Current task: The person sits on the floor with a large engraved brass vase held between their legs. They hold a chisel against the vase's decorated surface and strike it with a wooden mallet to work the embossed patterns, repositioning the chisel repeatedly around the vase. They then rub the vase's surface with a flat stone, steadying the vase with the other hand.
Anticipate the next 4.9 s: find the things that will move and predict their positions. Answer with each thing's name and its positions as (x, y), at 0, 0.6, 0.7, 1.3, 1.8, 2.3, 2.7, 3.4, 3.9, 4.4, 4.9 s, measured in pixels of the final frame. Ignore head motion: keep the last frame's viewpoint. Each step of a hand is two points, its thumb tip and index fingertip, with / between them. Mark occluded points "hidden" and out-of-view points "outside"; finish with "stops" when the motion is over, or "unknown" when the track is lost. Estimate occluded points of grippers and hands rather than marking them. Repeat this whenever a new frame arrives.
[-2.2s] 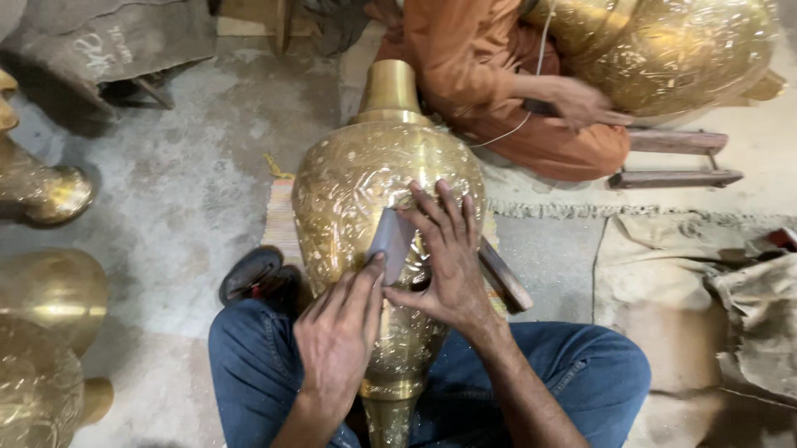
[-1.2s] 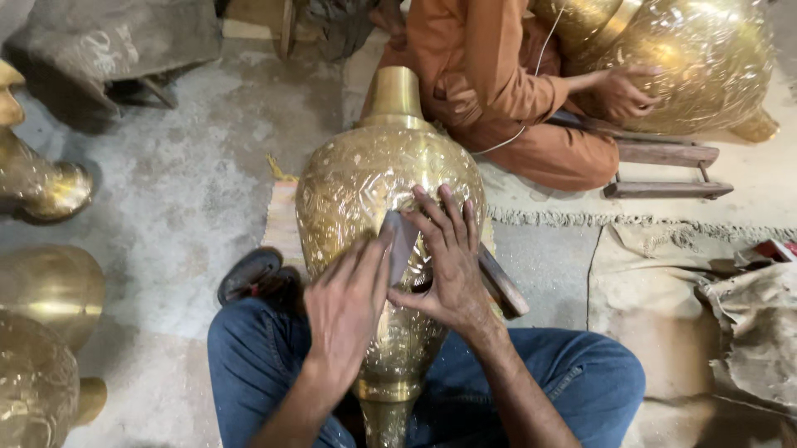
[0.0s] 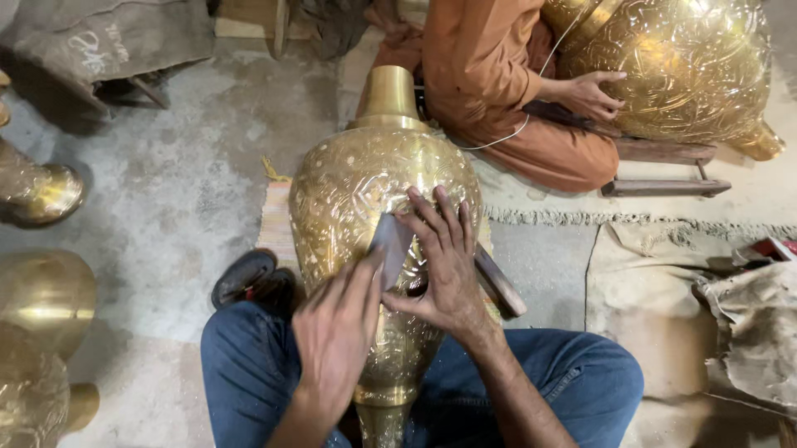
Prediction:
left hand: (375, 268)/(373, 244) (379, 259)/(377, 235) (373, 270)/(373, 243) (357, 269)/(362, 249) (366, 276)/(365, 248) (369, 283)/(369, 248) (368, 287)/(374, 248) (367, 279)/(371, 247) (369, 281)/(372, 249) (372, 277)/(373, 247) (372, 262)/(375, 233)

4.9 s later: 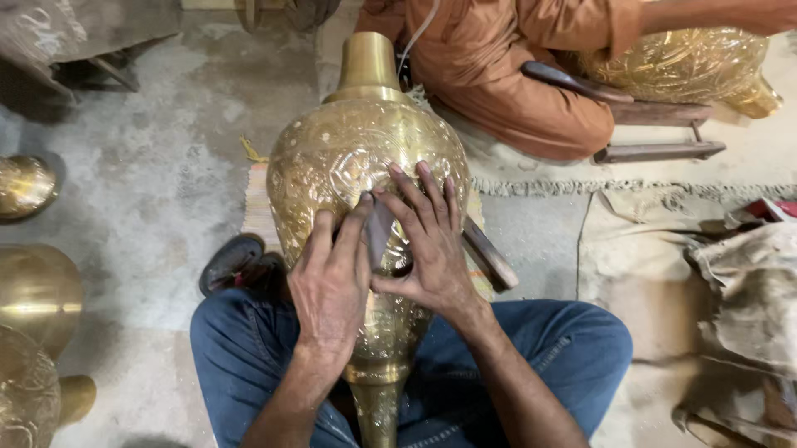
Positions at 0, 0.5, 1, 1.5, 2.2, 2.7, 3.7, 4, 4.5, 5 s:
left hand: (358, 244)/(359, 214) (353, 258)/(354, 227) (354, 261)/(351, 231) (355, 252)/(353, 225) (354, 258)/(354, 228) (357, 246)/(357, 216) (346, 267)/(346, 236) (347, 262)/(345, 228) (347, 264)/(345, 233) (354, 245)/(351, 217)

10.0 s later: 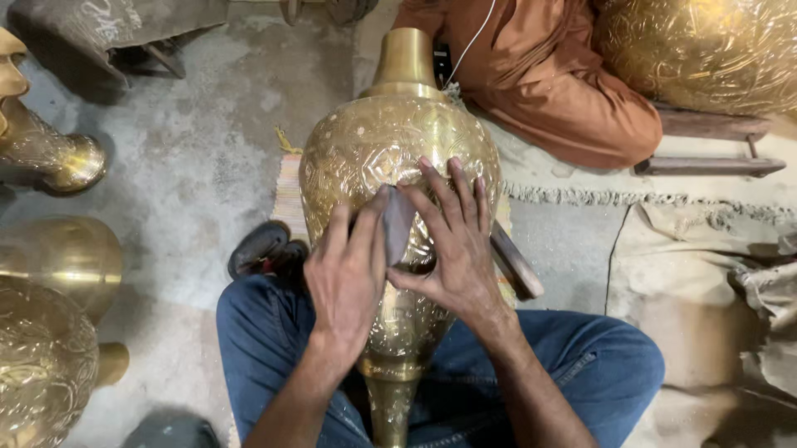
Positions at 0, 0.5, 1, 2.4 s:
left hand: (376, 232)/(375, 207) (371, 241)/(373, 214) (370, 244)/(372, 216) (367, 257)/(368, 227)

